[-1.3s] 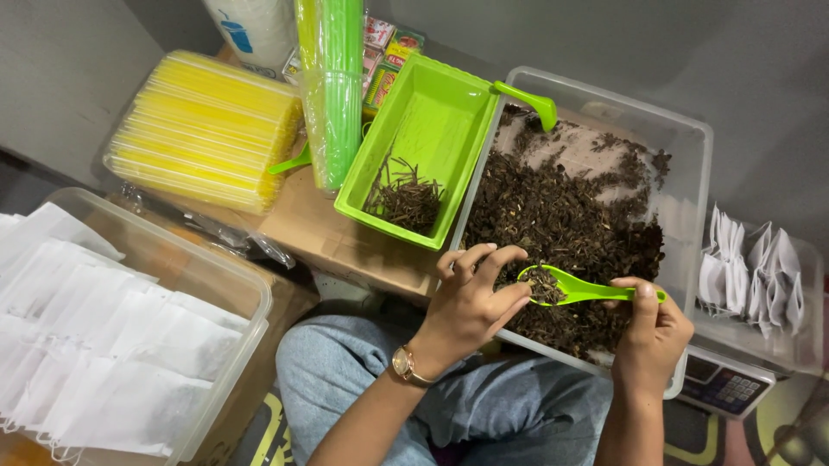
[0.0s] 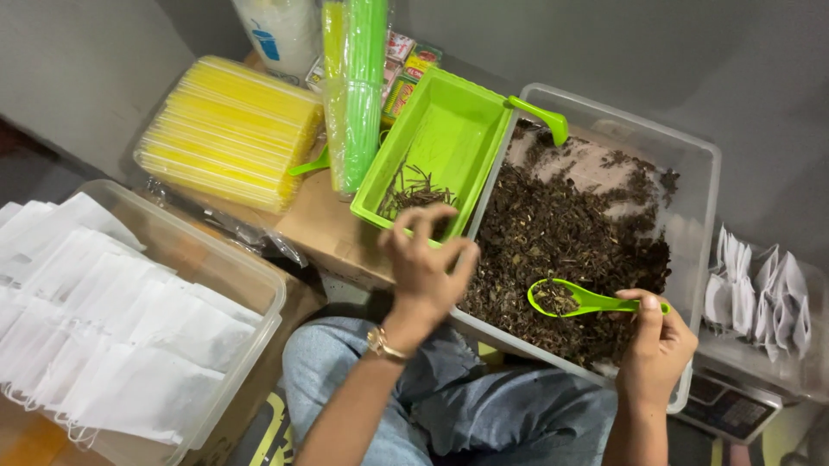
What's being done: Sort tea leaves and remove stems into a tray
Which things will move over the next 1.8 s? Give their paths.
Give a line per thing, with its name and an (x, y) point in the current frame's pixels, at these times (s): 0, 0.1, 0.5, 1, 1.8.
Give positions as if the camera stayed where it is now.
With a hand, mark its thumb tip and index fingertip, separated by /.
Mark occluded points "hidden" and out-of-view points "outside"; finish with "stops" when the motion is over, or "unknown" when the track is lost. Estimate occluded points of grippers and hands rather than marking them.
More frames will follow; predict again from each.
green plastic spoon: (586, 300) (586, 300) (587, 297) (616, 280) (683, 325)
left hand: (477, 241)/(468, 241) (440, 216)/(434, 217) (489, 249)/(471, 201) (468, 242)/(469, 208) (472, 242)/(479, 213)
right hand: (649, 296)/(620, 296) (650, 295)/(621, 296) (648, 295)/(623, 293) (636, 323)/(634, 304) (707, 333)/(704, 329)

